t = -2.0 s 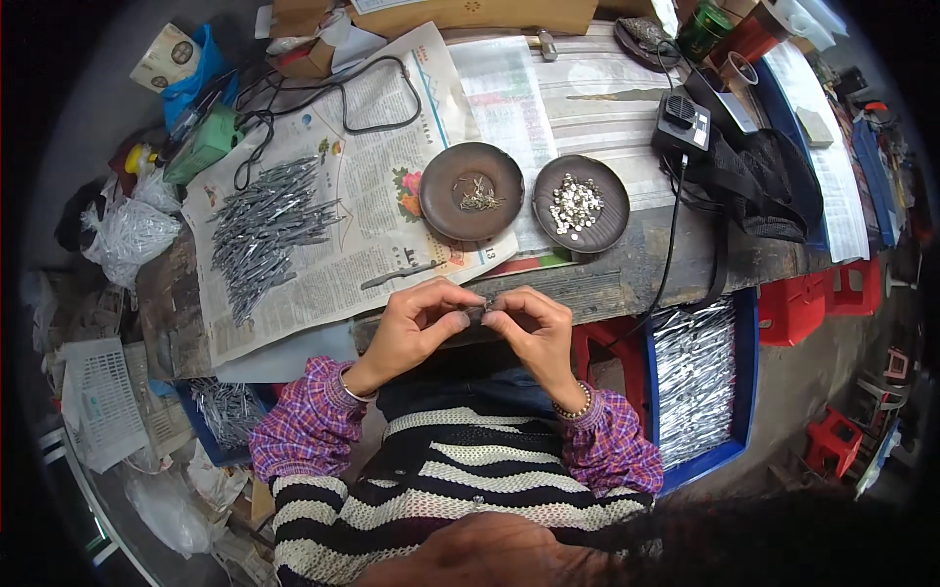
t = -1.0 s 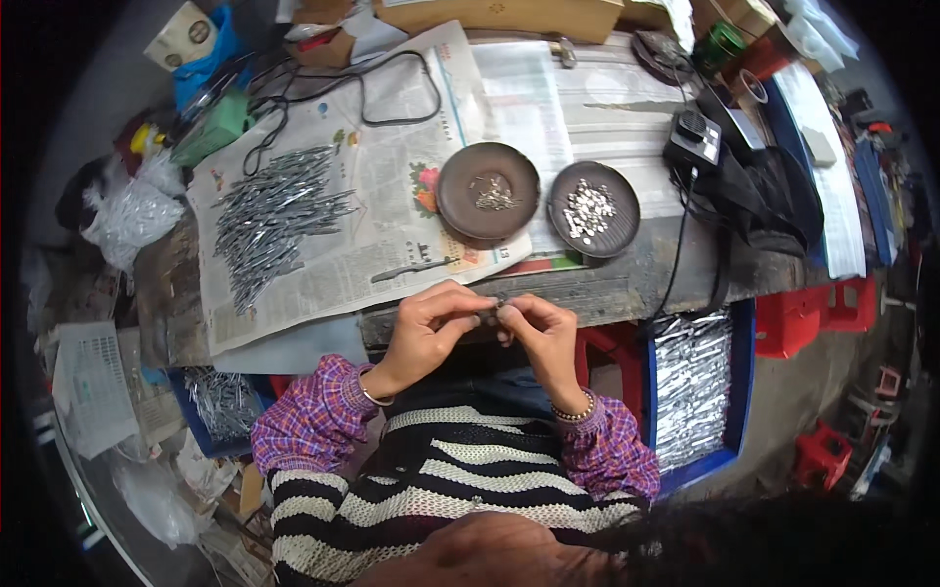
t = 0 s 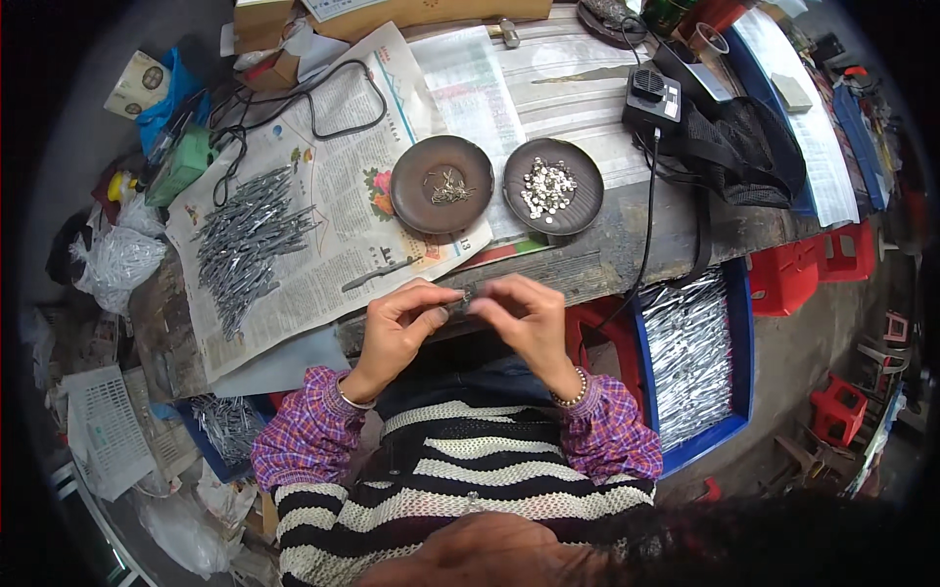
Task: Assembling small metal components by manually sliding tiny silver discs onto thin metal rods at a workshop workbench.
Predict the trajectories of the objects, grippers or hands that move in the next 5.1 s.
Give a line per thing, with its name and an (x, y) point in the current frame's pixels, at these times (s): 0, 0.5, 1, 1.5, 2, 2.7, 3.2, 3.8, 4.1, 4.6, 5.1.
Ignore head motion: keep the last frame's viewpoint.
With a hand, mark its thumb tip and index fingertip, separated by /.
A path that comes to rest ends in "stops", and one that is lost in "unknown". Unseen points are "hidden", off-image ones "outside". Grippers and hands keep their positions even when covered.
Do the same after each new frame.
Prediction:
thin metal rod: (461, 299) (461, 300) (456, 307) (308, 360) (280, 364) (375, 268) (392, 282) (393, 285) (391, 286) (393, 285) (401, 283)
thin metal rod: (380, 273) (380, 273) (380, 273) (380, 273) (380, 273) (378, 276) (392, 290) stops
left hand: (444, 316)/(457, 298) (447, 313)/(456, 292) (441, 318)/(449, 298) (319, 360)/(315, 360) (292, 354)/(287, 355) (315, 251)/(318, 235) (306, 244)/(306, 229) (301, 238)/(303, 224) (297, 236)/(298, 226) (295, 256)/(303, 234) (291, 250)/(295, 237)
right hand: (478, 298)/(483, 292) (477, 299)/(473, 303) (473, 308)/(473, 301) (454, 312)/(450, 313) (436, 321)/(434, 310) (411, 276)/(391, 256) (427, 284)/(408, 270) (428, 284)/(411, 272) (434, 293)/(410, 274) (436, 302)/(415, 288) (435, 316)/(413, 295)

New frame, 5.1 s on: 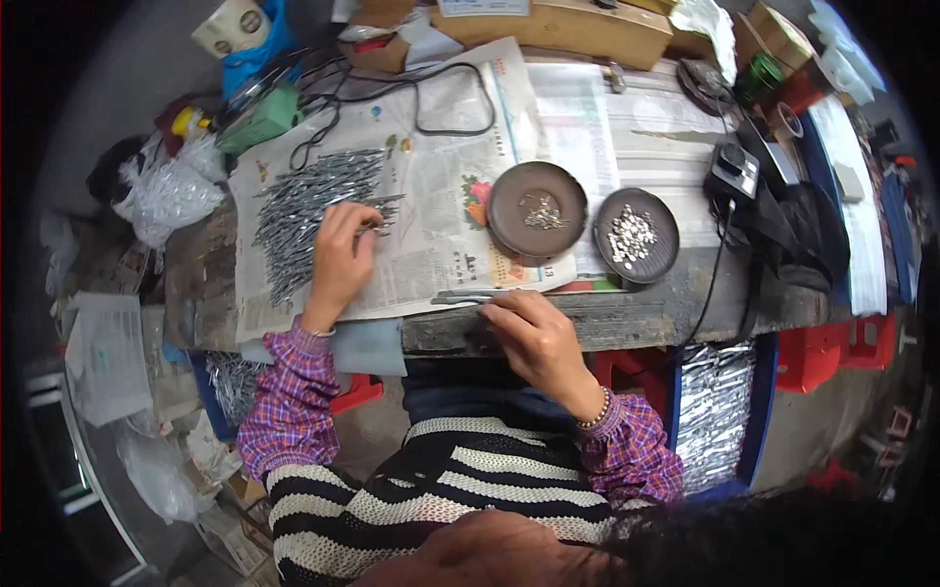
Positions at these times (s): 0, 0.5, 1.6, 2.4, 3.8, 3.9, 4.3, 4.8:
thin metal rod: (367, 230) (515, 311) (553, 325) (542, 333) (525, 336) (518, 323) (507, 302) (510, 292)
left hand: (367, 234)/(375, 222) (499, 305)/(520, 282) (495, 254)/(511, 225) (518, 308)/(524, 296) (513, 324)/(516, 310) (508, 314)/(510, 301) (499, 307)/(504, 297) (506, 298)/(506, 284)
right hand: (503, 332)/(489, 308) (512, 336)/(506, 318) (553, 330)/(533, 315) (546, 336)/(521, 320) (529, 351)/(510, 329) (535, 348)/(524, 323) (619, 291)/(617, 262) (608, 287)/(618, 275)

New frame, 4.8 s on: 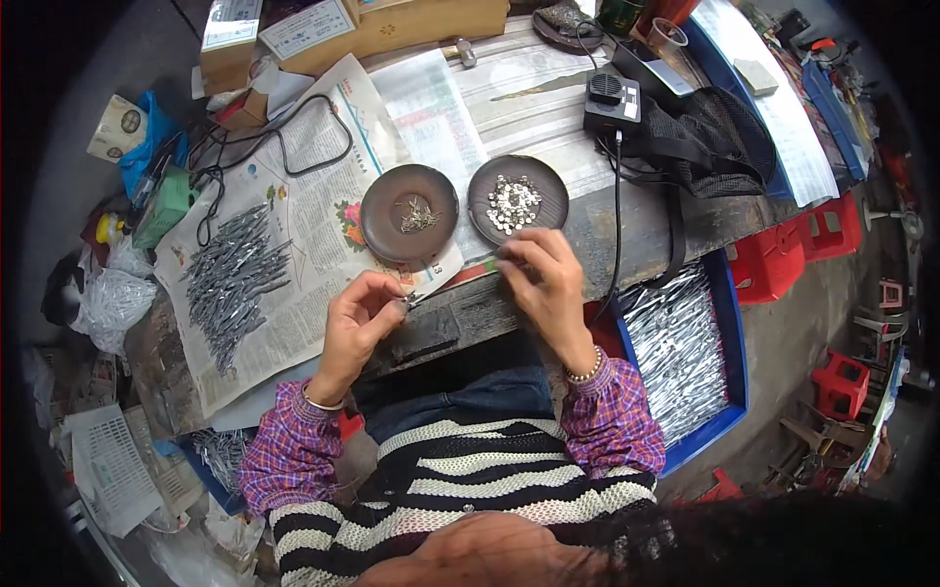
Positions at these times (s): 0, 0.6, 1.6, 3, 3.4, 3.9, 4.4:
thin metal rod: (405, 301) (441, 318) (455, 322) (442, 316) (444, 318) (325, 365) (274, 413)
left hand: (402, 308)/(399, 294) (427, 329)/(435, 307) (441, 331)/(450, 312) (426, 332)/(437, 313) (427, 333)/(440, 315) (330, 366)/(334, 357) (283, 401)/(279, 403)
right hand: (504, 264)/(510, 249) (453, 325)/(456, 309) (462, 313)/(463, 303) (456, 310)/(454, 295) (453, 319)/(459, 314) (459, 321)/(457, 329) (454, 317)/(453, 326)

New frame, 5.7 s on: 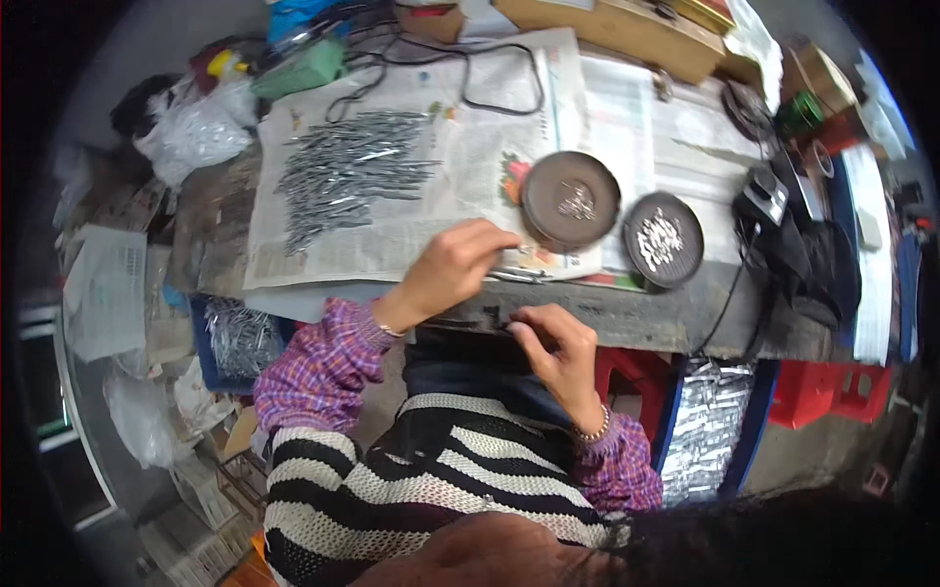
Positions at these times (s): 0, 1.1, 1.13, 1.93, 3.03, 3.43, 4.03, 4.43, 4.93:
thin metal rod: hidden (396, 166) (398, 165) (585, 325) (556, 312) (542, 314) (537, 327) (529, 325) (518, 302)
left hand: (494, 260)/(511, 246) (414, 166)/(418, 154) (413, 175)/(418, 162) (529, 237)/(552, 210) (522, 295)/(530, 288) (527, 301)/(529, 286) (526, 314)/(531, 287) (519, 308)/(525, 299) (513, 296)/(521, 291)
right hand: (516, 326)/(520, 316) (507, 278)/(493, 247) (507, 279)/(494, 247) (587, 312)/(562, 301) (556, 323)/(553, 291) (546, 327)/(543, 303) (542, 341)/(531, 321) (531, 339)/(520, 319) (639, 284)/(642, 257)

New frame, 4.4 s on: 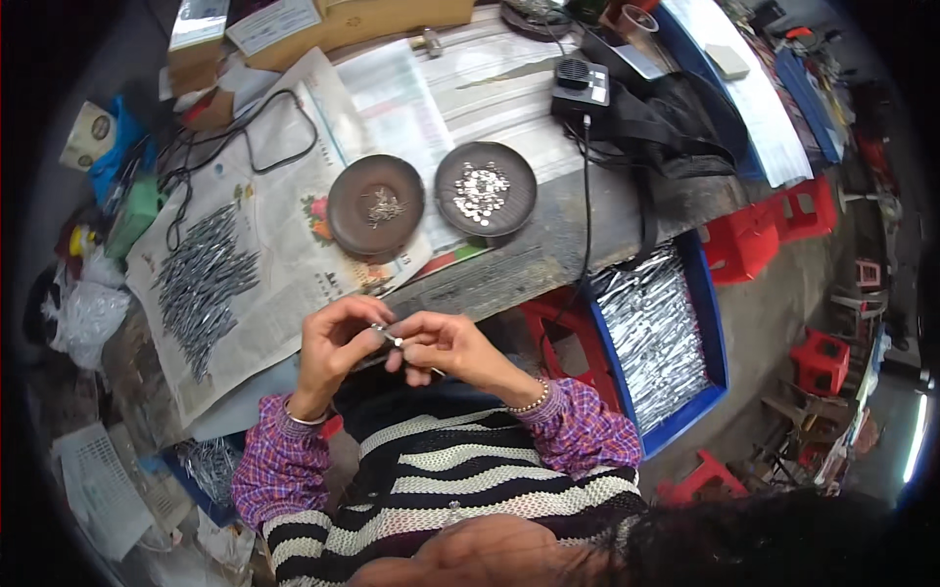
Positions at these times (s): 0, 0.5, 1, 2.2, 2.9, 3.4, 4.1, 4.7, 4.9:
thin metal rod: (397, 342) (373, 328) (373, 310) (418, 317) (415, 309) (415, 308) (413, 312) (290, 354) (254, 401)
left hand: (377, 334)/(379, 321) (365, 326)/(371, 317) (376, 315)/(373, 301) (404, 333)/(412, 314) (400, 327)/(409, 308) (399, 327)/(408, 308) (401, 326)/(410, 307) (292, 356)/(296, 346) (259, 393)/(257, 390)
right hand: (405, 354)/(389, 340) (490, 245)/(476, 219) (482, 252)/(485, 235) (421, 317)/(421, 315) (422, 310)/(419, 316) (420, 314)/(422, 306) (422, 311)/(427, 287) (373, 308)/(354, 294) (372, 296)/(358, 287)

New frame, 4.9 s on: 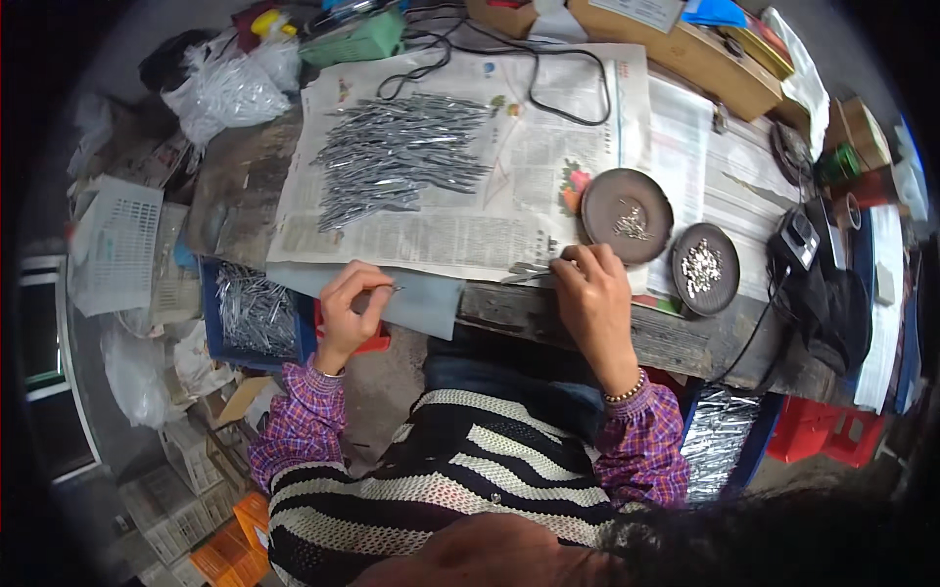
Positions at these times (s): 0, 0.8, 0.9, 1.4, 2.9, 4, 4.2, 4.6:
thin metal rod: hidden (546, 269) (545, 270) (544, 271) (540, 272) (585, 282) stops
thin metal rod: hidden (540, 276) (539, 277) (538, 278) (535, 278) (580, 288) stops
thin metal rod: hidden (550, 263) (550, 264) (549, 265) (544, 266) (589, 275) stops
thin metal rod: (374, 291) (403, 282) (460, 259) (533, 239) (535, 258) (587, 269) stops
thin metal rod: hidden hidden hidden hidden hidden (596, 318) (603, 322) (618, 303)
left hand: (388, 287)/(387, 283) (430, 277)/(427, 275) (481, 254)/(481, 250) (486, 185)/(491, 173) (505, 252)/(516, 244) (580, 248)/(608, 226) (581, 241)/(606, 224) (584, 241)/(609, 226)
right hand: (564, 281)/(559, 266) (578, 277)/(576, 262) (576, 280)/(573, 264) (569, 293)/(570, 267) (561, 285)/(560, 256) (588, 321)/(578, 303) (597, 322)/(586, 305) (614, 311)/(616, 293)

